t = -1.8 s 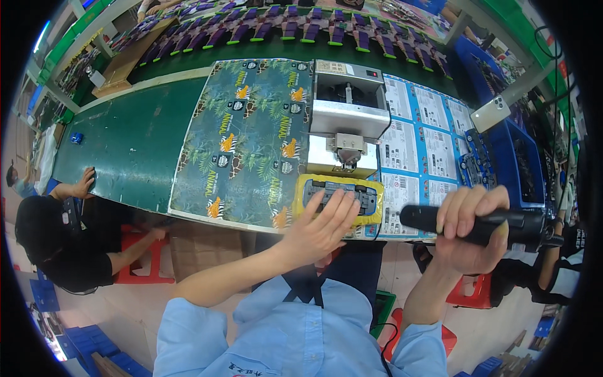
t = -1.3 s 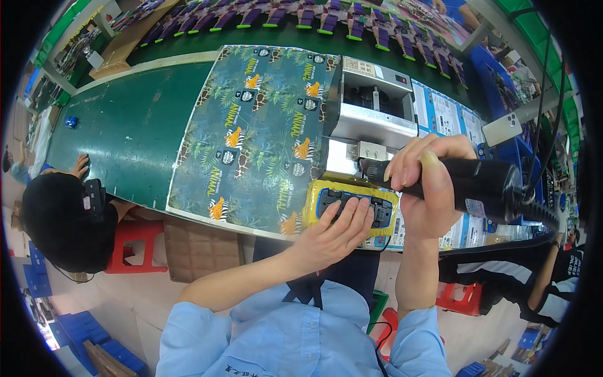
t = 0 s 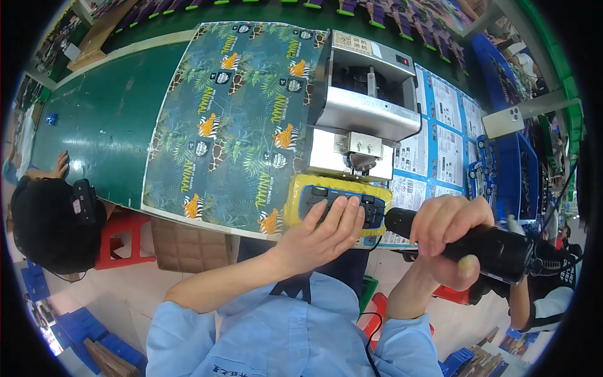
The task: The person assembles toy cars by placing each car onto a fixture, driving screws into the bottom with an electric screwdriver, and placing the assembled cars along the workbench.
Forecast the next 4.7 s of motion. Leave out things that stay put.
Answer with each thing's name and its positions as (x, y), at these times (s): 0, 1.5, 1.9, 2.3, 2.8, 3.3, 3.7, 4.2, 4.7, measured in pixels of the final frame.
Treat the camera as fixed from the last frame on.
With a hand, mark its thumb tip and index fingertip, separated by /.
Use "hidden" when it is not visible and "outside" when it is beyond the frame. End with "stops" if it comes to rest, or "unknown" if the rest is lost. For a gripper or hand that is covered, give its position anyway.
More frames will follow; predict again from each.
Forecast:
black electric screwdriver: (466, 244) (457, 232) (383, 237) (363, 223) (361, 224) (400, 226) (463, 225) (454, 203) (450, 207)
blue toy car: (342, 206) (344, 200) (342, 197) (359, 203) (356, 204) (334, 197) (343, 217) (296, 192) (55, 148)
left hand: (345, 230)/(357, 211) (348, 230)/(361, 211) (348, 234)/(361, 220) (352, 240)/(365, 225) (351, 244)/(365, 228) (346, 233)/(357, 216) (351, 235)/(363, 198) (299, 205)/(319, 163) (91, 149)/(88, 119)
right hand: (448, 268)/(458, 229) (500, 195)/(453, 187) (364, 242)/(369, 203) (362, 284)/(366, 211) (363, 311)/(356, 223) (385, 235)/(371, 199) (458, 208)/(459, 204) (468, 190)/(463, 186) (458, 190)/(455, 190)

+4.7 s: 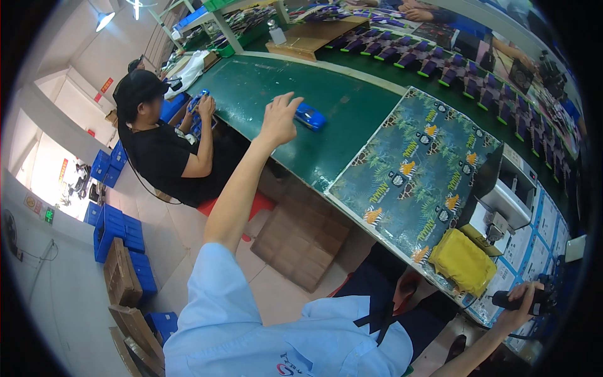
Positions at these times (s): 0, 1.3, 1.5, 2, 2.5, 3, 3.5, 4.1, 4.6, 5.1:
black electric screwdriver: (521, 300) hidden hidden (523, 350) (542, 256) (545, 239) (536, 292) (529, 292) (531, 288) (536, 249)
blue toy car: hidden (530, 306) (500, 277) (474, 266) (469, 264) stops
left hand: (296, 124)/(308, 102) (508, 302)/(527, 296) (468, 278)/(494, 272) (445, 290)/(472, 273) (453, 288)/(471, 274) (455, 288)/(470, 276) (451, 287)/(470, 275) (455, 289)/(469, 278) stops

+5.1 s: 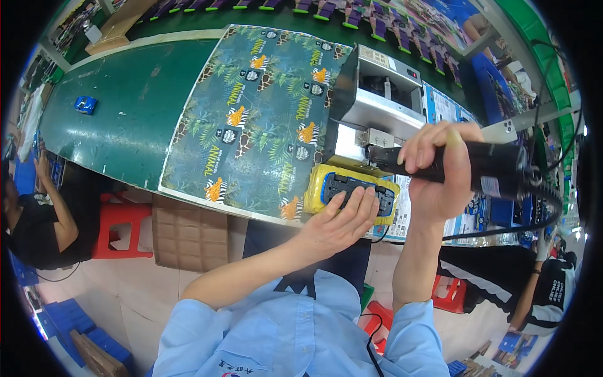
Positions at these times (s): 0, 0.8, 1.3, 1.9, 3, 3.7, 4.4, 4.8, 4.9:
black electric screwdriver: (452, 166) (397, 177) (388, 187) (404, 182) (461, 231) (461, 222) (488, 295) (495, 289) (495, 287)
blue toy car: (357, 195) (344, 189) (348, 193) (344, 190) (395, 211) (94, 102) stops
blue toy car: hidden hidden hidden hidden hidden hidden (471, 194) (459, 200) (449, 196)
left hand: (359, 220)/(372, 201) (363, 225)/(372, 211) (365, 231)/(370, 223) (361, 225)/(371, 211) (364, 215)/(387, 175) (128, 118)/(128, 92) (461, 201)/(472, 200) (452, 206)/(466, 198) (438, 209)/(455, 194)
right hand: (458, 139)/(444, 138) (407, 175)/(387, 165) (394, 255)/(388, 181) (389, 194)/(384, 165) (461, 216)/(463, 214) (471, 206)/(465, 207) (473, 302)/(478, 285) (481, 297)/(486, 277) (483, 295)/(486, 274)

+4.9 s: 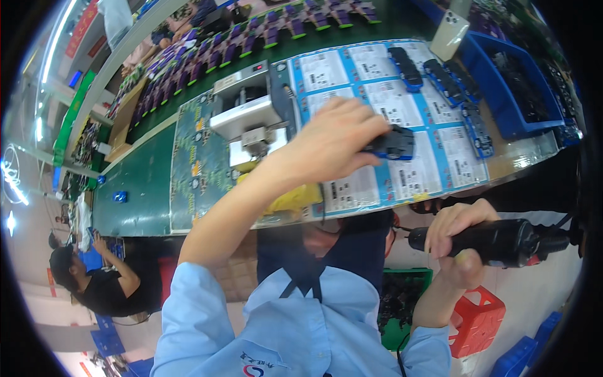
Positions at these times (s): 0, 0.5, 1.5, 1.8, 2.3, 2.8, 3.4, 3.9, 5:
black electric screwdriver: (479, 241) (369, 228) (226, 137) (207, 122) (269, 152) (273, 163) (254, 159) (214, 135) (195, 177)
blue toy car: (382, 141) (275, 188) (286, 190) (288, 189) (286, 190) (288, 195) (287, 187) (288, 188) (292, 187)
left hand: (370, 164)/(379, 136) (274, 206)/(277, 182) (298, 212)/(294, 189) (298, 211)/(295, 190) (296, 210)/(295, 191) (297, 210)/(296, 194) (297, 208)/(294, 189) (299, 210)/(295, 189) (303, 221)/(304, 204)
right hand: (449, 262)/(457, 223) (364, 237)/(363, 213) (213, 127)/(220, 125) (194, 126)/(209, 122) (263, 138)/(270, 137) (266, 212)/(274, 155) (241, 158)/(260, 140) (203, 117)/(215, 125) (180, 193)/(200, 167)

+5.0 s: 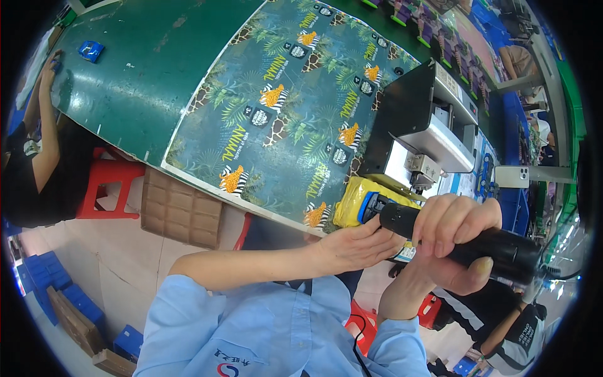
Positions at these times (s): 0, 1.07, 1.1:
black electric screwdriver: (462, 241) (451, 231) (452, 231)
left hand: (378, 251)/(393, 239) (375, 233)/(384, 193) (376, 234)/(384, 194)
right hand: (477, 283)/(469, 231) (497, 273)/(474, 222) (502, 271)/(478, 222)

